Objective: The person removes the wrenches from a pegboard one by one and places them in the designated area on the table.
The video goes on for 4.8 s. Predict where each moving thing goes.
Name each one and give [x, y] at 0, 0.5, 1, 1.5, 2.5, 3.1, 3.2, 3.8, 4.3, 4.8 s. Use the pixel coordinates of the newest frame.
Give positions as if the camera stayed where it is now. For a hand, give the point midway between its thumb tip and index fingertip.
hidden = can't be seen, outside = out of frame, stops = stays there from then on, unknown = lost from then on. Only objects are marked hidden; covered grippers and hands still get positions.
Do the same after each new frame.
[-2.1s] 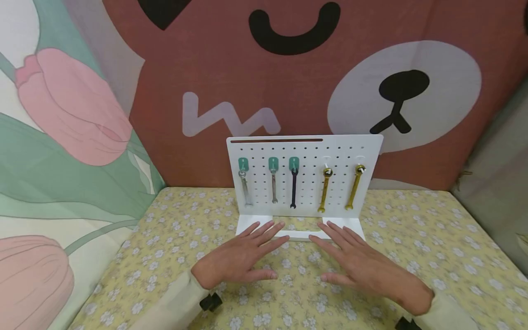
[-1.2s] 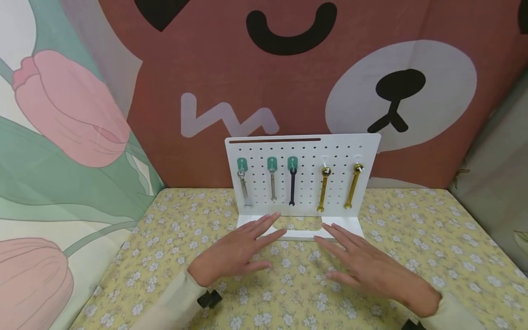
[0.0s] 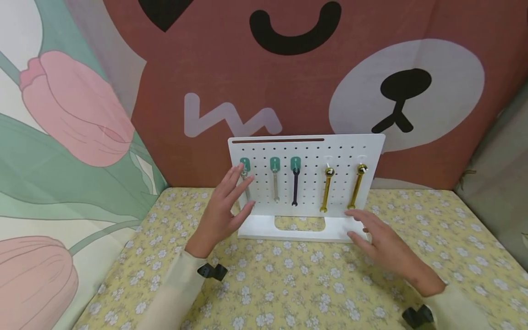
gold wrench: [357, 187] [357, 187] [357, 187] [355, 186] [352, 189] [355, 191] [356, 192] [360, 195] [363, 198] [367, 201]
left hand: [254, 190] [244, 167] [237, 155] [233, 143] stops
right hand: [349, 223] [360, 210] [360, 206] [357, 205] [346, 208] [351, 214] [352, 215] [359, 214] [361, 219] [368, 221]

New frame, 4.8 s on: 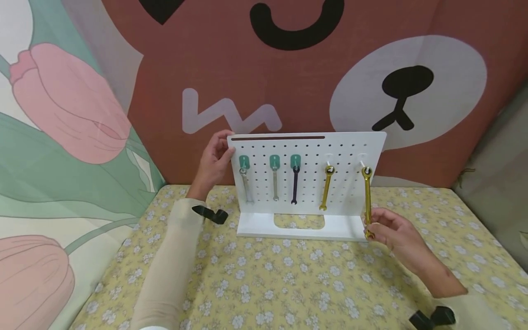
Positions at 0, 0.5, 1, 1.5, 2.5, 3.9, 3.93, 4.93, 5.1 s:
gold wrench: [368, 200] [370, 201] [371, 201] [381, 196] [381, 216] [370, 228] stops
right hand: [368, 220] [371, 218] [374, 218] [384, 213] [386, 227] [375, 231] [375, 231] [365, 233] [359, 226]

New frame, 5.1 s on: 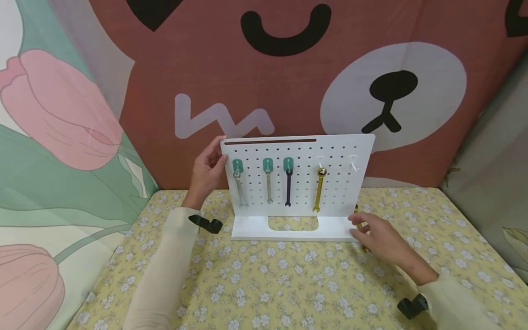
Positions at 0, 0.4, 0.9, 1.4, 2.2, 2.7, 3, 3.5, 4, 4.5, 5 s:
gold wrench: [319, 190] [319, 190] [319, 190] [317, 191] [320, 197] [321, 200] [323, 201] [328, 202] [330, 201] [331, 201] [341, 201]
right hand: [351, 226] [333, 210] [321, 203] [317, 207] [320, 217] [321, 220] [324, 221] [331, 219] [333, 218] [335, 218] [344, 218]

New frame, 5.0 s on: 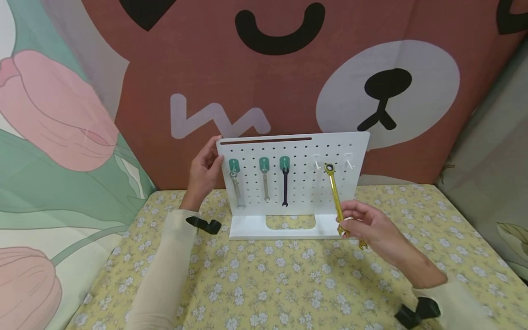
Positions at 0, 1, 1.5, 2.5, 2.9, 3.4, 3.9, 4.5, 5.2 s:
gold wrench: [337, 199] [366, 219] [370, 225] [367, 227] stops
right hand: [341, 216] [371, 233] [375, 235] [375, 235] [378, 230] [376, 228] [358, 223] [331, 218] [300, 204]

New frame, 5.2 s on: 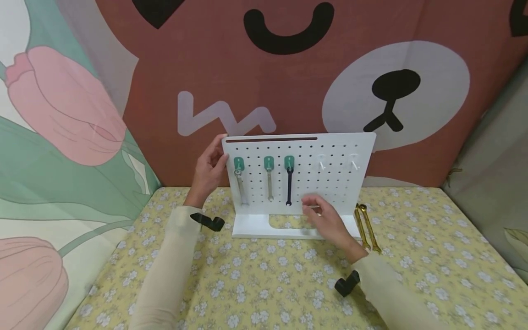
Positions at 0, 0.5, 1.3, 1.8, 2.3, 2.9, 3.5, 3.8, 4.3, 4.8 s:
right hand: [304, 204] [297, 200] [288, 202] [289, 207] [290, 210] stops

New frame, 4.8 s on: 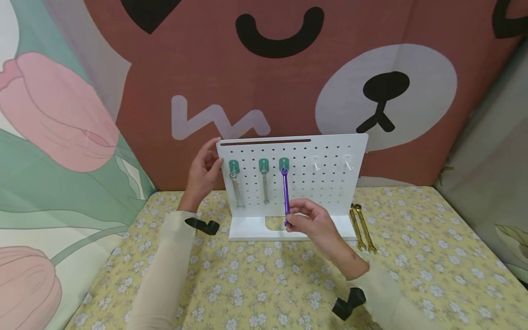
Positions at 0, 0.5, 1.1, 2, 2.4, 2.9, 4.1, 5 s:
purple wrench: [286, 197] [290, 196] [321, 209] [370, 226] [375, 226] stops
right hand: [290, 213] [294, 212] [324, 224] [373, 238] [382, 237] [386, 238] [378, 229] [321, 217]

